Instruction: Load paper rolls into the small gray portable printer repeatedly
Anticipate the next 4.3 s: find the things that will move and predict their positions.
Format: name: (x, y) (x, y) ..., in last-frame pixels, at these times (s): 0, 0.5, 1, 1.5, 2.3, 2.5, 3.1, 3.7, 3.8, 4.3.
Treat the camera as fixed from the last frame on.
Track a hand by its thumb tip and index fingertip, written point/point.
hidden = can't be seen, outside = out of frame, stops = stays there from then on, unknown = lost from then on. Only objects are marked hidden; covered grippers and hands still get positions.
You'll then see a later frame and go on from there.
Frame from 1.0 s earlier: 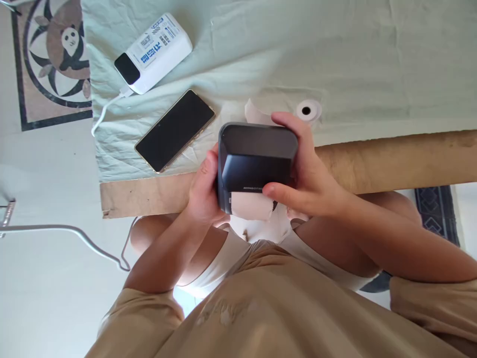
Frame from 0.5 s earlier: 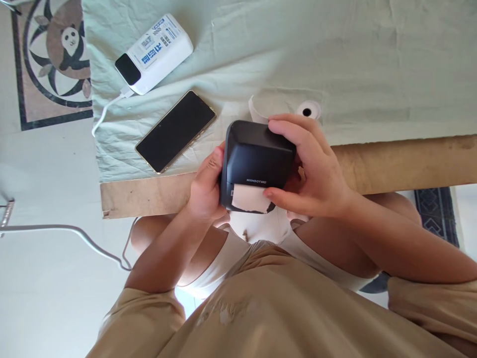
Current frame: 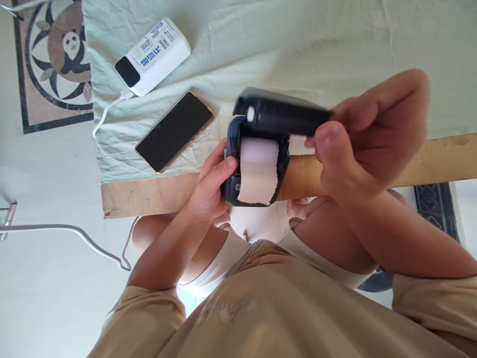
small gray portable printer: (256, 159) (262, 159) (262, 148) (248, 156) (245, 155) (245, 154) (244, 143) (231, 138) (231, 138) (236, 139)
thin paper roll with wide black core: (259, 159) (262, 164) (273, 172) (361, 81) (353, 89) stops
left hand: (238, 146)/(248, 145) (242, 154)/(248, 148) (243, 148)/(253, 149) (225, 134)/(239, 141) (214, 127)/(234, 145) (219, 124)/(236, 144) (207, 130)/(232, 136) (189, 131)/(218, 131) (188, 133)/(217, 130) (200, 129)/(225, 133)
right hand: (318, 122)/(349, 142) (272, 159)/(256, 159) (280, 180)/(273, 159) (329, 98)/(341, 92) (272, 179)/(264, 185) (275, 172)/(262, 176) (287, 137)/(279, 101) (301, 116)/(298, 86) (304, 108)/(296, 95) (302, 110)/(294, 95)

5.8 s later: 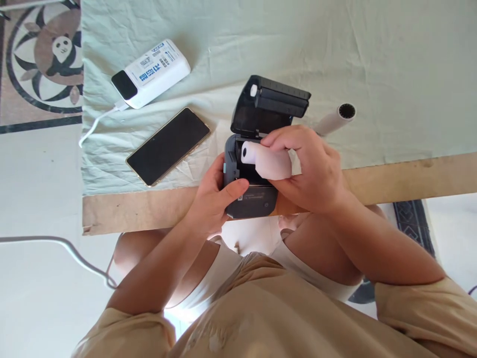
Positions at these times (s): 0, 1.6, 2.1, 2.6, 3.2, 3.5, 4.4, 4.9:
small gray portable printer: (253, 167) (248, 176) (250, 172) (253, 173) (263, 173) (259, 168) (248, 160) (251, 162)
thin paper roll with wide black core: (335, 119) (335, 119) (335, 119) (335, 119) (335, 119) (335, 119) (335, 119) (339, 110)
thicker paper roll with narrow core: (264, 158) hidden hidden (257, 172) (267, 181) (300, 158) (294, 141) (294, 141)
left hand: (256, 178)/(243, 158) (238, 170)/(237, 154) (225, 147)/(245, 148) (247, 167)/(247, 154) (259, 184)/(258, 157) (242, 164)/(248, 155) (230, 154)/(239, 152) unknown
right hand: (267, 160)/(263, 159) (252, 192)/(245, 140) (252, 186)/(247, 141) (288, 156)/(283, 147) (269, 183)/(263, 175) (296, 171)/(290, 147) (344, 124)/(344, 102) (327, 128)/(344, 84)

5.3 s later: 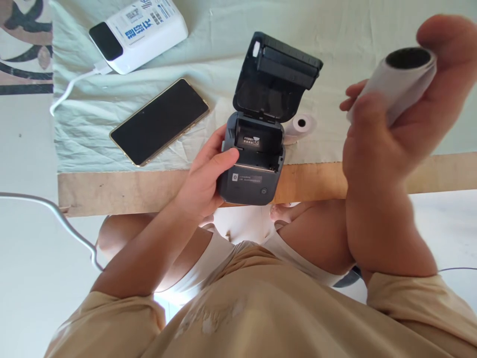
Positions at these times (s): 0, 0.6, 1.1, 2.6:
small gray portable printer: (256, 144) (254, 149) (257, 149) (250, 156)
thin paper roll with wide black core: (326, 109) (272, 136) (263, 142) hidden
left hand: (244, 138)/(243, 135) (246, 149)/(241, 131) (249, 149)/(242, 126) (241, 154)/(240, 137)

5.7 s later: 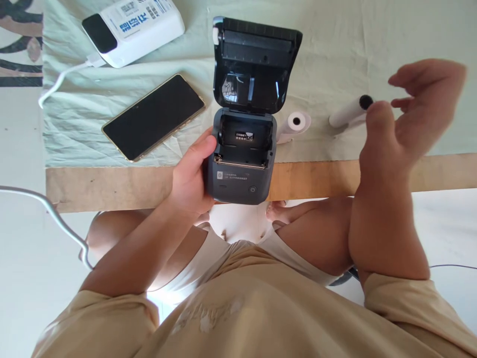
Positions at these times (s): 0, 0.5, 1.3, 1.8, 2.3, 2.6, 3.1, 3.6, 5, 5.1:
small gray portable printer: hidden (247, 142) (250, 147) (246, 140) (244, 153) (247, 154) (250, 156) (249, 155) (253, 140) (252, 140)
thicker paper roll with narrow core: (294, 124) (292, 125) (256, 143) (248, 153) hidden hidden hidden hidden (320, 116) (317, 121)
right hand: (366, 108)/(379, 73) (275, 134)/(281, 114) (270, 146)/(258, 149) (265, 187)/(260, 178) (256, 168)/(253, 148) (257, 169)/(254, 117) (248, 176)/(253, 119) (255, 179)/(250, 123) (287, 132)/(297, 120) (284, 133)/(298, 114)

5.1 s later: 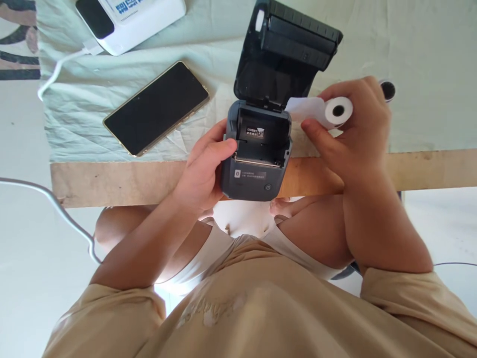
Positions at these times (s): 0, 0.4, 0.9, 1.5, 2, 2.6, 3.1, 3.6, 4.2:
thin paper roll with wide black core: (386, 91) (386, 91) (367, 95) (403, 78) (418, 57) (275, 128) (265, 141) (261, 153) (264, 154)
thicker paper roll with narrow core: (333, 112) (320, 113) (324, 114) stops
left hand: (240, 132)/(246, 130) (243, 131)/(247, 132) (246, 128)/(249, 134) (245, 126)/(246, 135) (248, 134)/(248, 131) (251, 138)/(248, 133) (251, 138)/(247, 127) (257, 155)/(246, 116) (261, 172)/(247, 113)
right hand: (294, 126)/(310, 105) (292, 139)/(310, 88) (352, 122)/(362, 80) (399, 64)/(386, 60) (428, 53)/(413, 18) (280, 141)/(267, 122) (291, 130)/(269, 136) (258, 179)/(258, 190) (322, 129)/(347, 46)

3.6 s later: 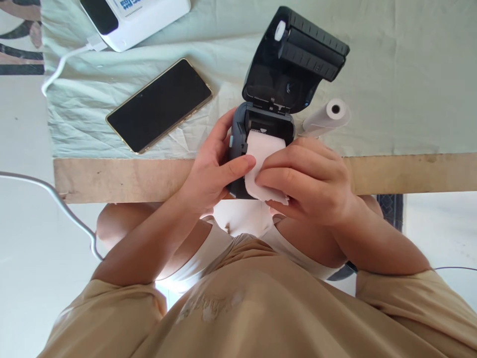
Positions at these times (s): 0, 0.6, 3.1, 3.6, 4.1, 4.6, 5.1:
small gray portable printer: (264, 134) (267, 136) (271, 145) (272, 146) (265, 140) (271, 139) (269, 140)
thin paper roll with wide black core: (265, 152) (267, 154) hidden (272, 158) (423, 77) (396, 97) (400, 98)
thicker paper roll with narrow core: (329, 114) (329, 114) (329, 114) (329, 114) (329, 114) (329, 114) (318, 114)
left hand: (260, 154)/(250, 115) (264, 171)/(250, 112) unknown
right hand: (260, 179)/(260, 189) (327, 129)/(357, 45) (371, 85)/(370, 126) (269, 163)/(261, 143) (349, 82)/(347, 70) (372, 106)/(411, 83) (296, 134)/(306, 102)

